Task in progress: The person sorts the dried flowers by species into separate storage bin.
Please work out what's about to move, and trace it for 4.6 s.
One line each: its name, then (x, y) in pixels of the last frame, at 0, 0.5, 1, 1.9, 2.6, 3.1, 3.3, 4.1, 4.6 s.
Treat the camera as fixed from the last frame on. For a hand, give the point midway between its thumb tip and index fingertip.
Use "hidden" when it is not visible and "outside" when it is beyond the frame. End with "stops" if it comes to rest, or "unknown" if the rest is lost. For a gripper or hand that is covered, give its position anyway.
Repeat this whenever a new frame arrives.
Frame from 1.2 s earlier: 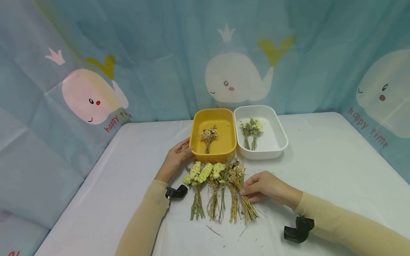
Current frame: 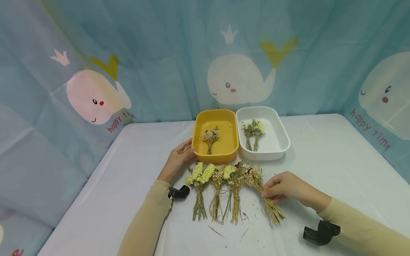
beige dried flower bunch: (263, 191) (271, 196) (274, 196) hidden (251, 169) (239, 157) (232, 152) (217, 138) (210, 133)
right hand: (257, 195) (266, 200) (270, 198) unknown

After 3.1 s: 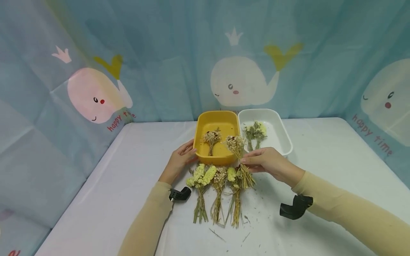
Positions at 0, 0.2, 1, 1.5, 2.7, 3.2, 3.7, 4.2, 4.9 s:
beige dried flower bunch: (242, 160) (235, 155) (219, 140) (212, 135) (207, 138) stops
right hand: (236, 162) (230, 156) (214, 140) (206, 135) (199, 138) (200, 141) (201, 137) (213, 143) (230, 163)

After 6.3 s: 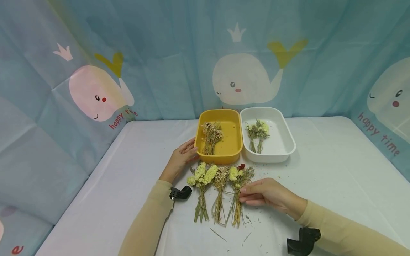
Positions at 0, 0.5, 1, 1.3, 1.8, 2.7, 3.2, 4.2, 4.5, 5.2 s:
small yellow dried flower bunch: (235, 188) (235, 188) (233, 188) (232, 188) (231, 188) (237, 189) (238, 189) (253, 164) (257, 153) (256, 137)
right hand: (235, 193) (233, 193) (229, 191) (227, 193) (224, 193) (232, 194) (234, 196) (247, 171) (250, 161) (253, 141)

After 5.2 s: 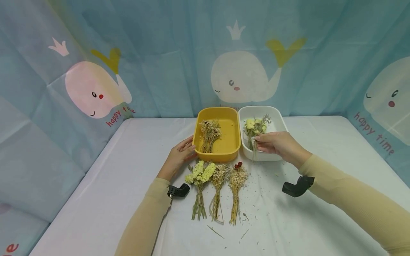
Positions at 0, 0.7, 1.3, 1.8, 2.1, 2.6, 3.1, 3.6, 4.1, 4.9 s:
right hand: (251, 140) (252, 132) (251, 138) (254, 138) (253, 148) (246, 171) (239, 182) (232, 194) (230, 198) (229, 193)

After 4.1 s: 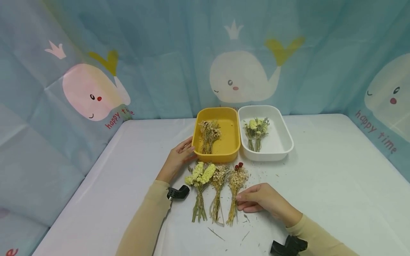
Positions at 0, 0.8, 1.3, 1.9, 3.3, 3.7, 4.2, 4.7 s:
beige dried flower bunch with red buds: (234, 193) (230, 191) (228, 190) (225, 188) (252, 195) (253, 193) (247, 178) (241, 160)
right hand: (230, 199) (229, 194) (228, 191) (221, 191) (249, 199) (249, 198) (243, 182) (236, 163)

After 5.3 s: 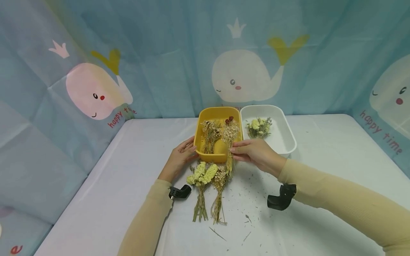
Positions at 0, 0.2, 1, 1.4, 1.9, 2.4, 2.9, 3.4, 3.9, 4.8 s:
beige dried flower bunch with red buds: (230, 146) (227, 142) (219, 130) (217, 129) (216, 133) (215, 135) (220, 135) (225, 140) stops
right hand: (227, 149) (224, 144) (215, 131) (213, 130) (210, 136) (210, 138) (209, 138) (210, 146) (218, 174) (214, 194)

